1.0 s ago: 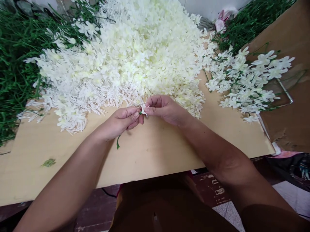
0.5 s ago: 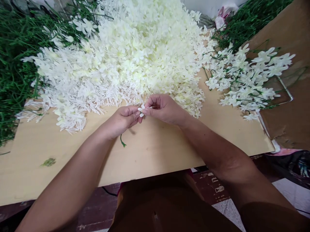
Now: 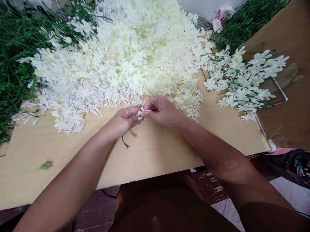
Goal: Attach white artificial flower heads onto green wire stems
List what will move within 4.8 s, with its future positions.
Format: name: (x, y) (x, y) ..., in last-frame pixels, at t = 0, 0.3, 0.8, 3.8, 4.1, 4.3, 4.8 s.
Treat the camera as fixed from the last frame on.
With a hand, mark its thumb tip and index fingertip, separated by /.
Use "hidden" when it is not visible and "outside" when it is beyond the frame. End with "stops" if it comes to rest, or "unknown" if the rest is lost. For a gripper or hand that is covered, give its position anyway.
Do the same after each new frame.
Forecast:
forked green wire stem: (123, 137) (123, 138) (122, 138) (118, 128) stops
left hand: (149, 116)/(138, 121) (147, 118)/(139, 124) (149, 114)/(142, 123) (128, 108)/(124, 106) (123, 103)/(123, 104) (122, 100)/(122, 101) (123, 99)/(122, 100)
right hand: (135, 118)/(146, 113) (134, 122)/(147, 114) (143, 118)/(144, 114) unknown

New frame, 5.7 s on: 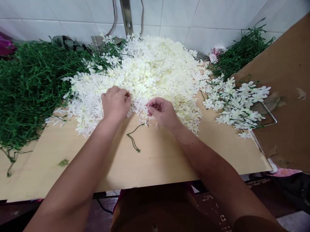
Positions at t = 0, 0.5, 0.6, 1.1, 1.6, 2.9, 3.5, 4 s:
white artificial flower head: hidden (137, 105) (139, 107) (141, 108) (141, 109) (145, 108) (142, 107) (142, 106)
left hand: (129, 99)/(129, 99) (136, 105)/(133, 102) (138, 106)/(137, 104) (143, 105)/(139, 106) (144, 105)/(139, 106) (148, 110)/(143, 106) (144, 109)/(138, 108) (144, 109)/(140, 108)

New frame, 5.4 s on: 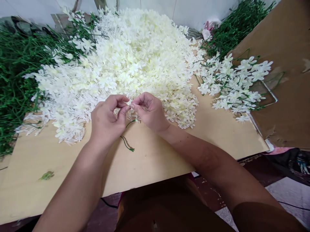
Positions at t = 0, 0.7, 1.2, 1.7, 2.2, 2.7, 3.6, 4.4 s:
left hand: (127, 108)/(128, 101) (134, 104)/(128, 103) (131, 105)/(127, 104) (130, 106)/(127, 104) (132, 102)/(131, 107) (130, 104)/(122, 105) (134, 106)/(122, 108) (129, 99)/(125, 101)
right hand: (128, 104)/(134, 105) (125, 105)/(133, 104) (126, 105)/(132, 105) (122, 106)/(133, 103) (125, 103)/(132, 102) (124, 104)/(133, 103) (126, 104)/(135, 107) (130, 96)/(141, 101)

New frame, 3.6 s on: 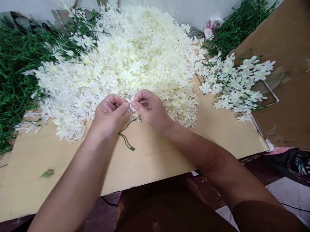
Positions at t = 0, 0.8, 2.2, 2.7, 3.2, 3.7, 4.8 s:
forked green wire stem: (122, 135) (122, 135) (122, 135) (122, 135) (122, 135) (123, 135) (125, 122)
white artificial flower head: (130, 102) (135, 98) (131, 105) (127, 101) (131, 106) (145, 89) (137, 111)
left hand: (137, 104)/(124, 106) (132, 97)/(127, 99) (136, 101)/(130, 107) (125, 99)/(125, 101) (132, 102)/(130, 106) (125, 142)/(132, 133) (129, 104)/(121, 116)
right hand: (128, 102)/(137, 105) (132, 94)/(143, 99) (124, 101)/(136, 104) (128, 107)/(124, 90) (123, 110)/(131, 102) (133, 89)/(141, 93) (132, 107)/(138, 109)

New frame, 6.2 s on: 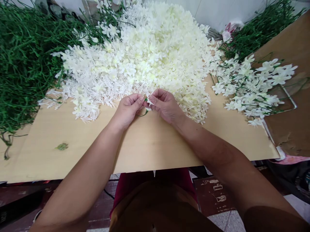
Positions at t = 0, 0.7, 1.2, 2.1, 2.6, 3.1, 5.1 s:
white artificial flower head: hidden hidden hidden (151, 113) (152, 112) (153, 121) hidden
white artificial flower head: (150, 101) (147, 103) (143, 103) (147, 100) (148, 98) (147, 99) hidden
forked green wire stem: (50, 100) (50, 100) (50, 100) (50, 100) (50, 100) (50, 100) (45, 94)
left hand: (152, 93)/(143, 106) (151, 93)/(142, 106) (150, 94)/(140, 105) (151, 96)/(142, 107) (151, 95)/(143, 106) (151, 94)/(141, 108) (146, 109)/(150, 105)
right hand: (147, 96)/(151, 99) (144, 96)/(149, 102) (138, 101)/(146, 105) (141, 104)/(152, 102) (140, 101)/(151, 101) (141, 104)/(152, 101) (68, 95)/(62, 101)

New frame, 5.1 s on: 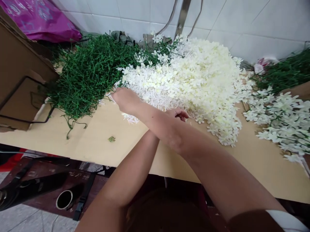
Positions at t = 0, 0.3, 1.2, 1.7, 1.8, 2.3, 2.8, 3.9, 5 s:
forked green wire stem: (109, 95) (139, 93) (175, 109) (179, 129) (180, 134) stops
small white plastic stamen: hidden hidden hidden hidden hidden hidden (183, 98) (178, 106) (177, 107)
right hand: (124, 98)/(116, 102) (155, 88)/(149, 92) (190, 123)/(184, 124) (183, 122)/(180, 126) (184, 120)/(181, 123) (179, 97)/(172, 95) (176, 98)/(174, 98) (180, 104)/(177, 105) (178, 107)/(179, 108)

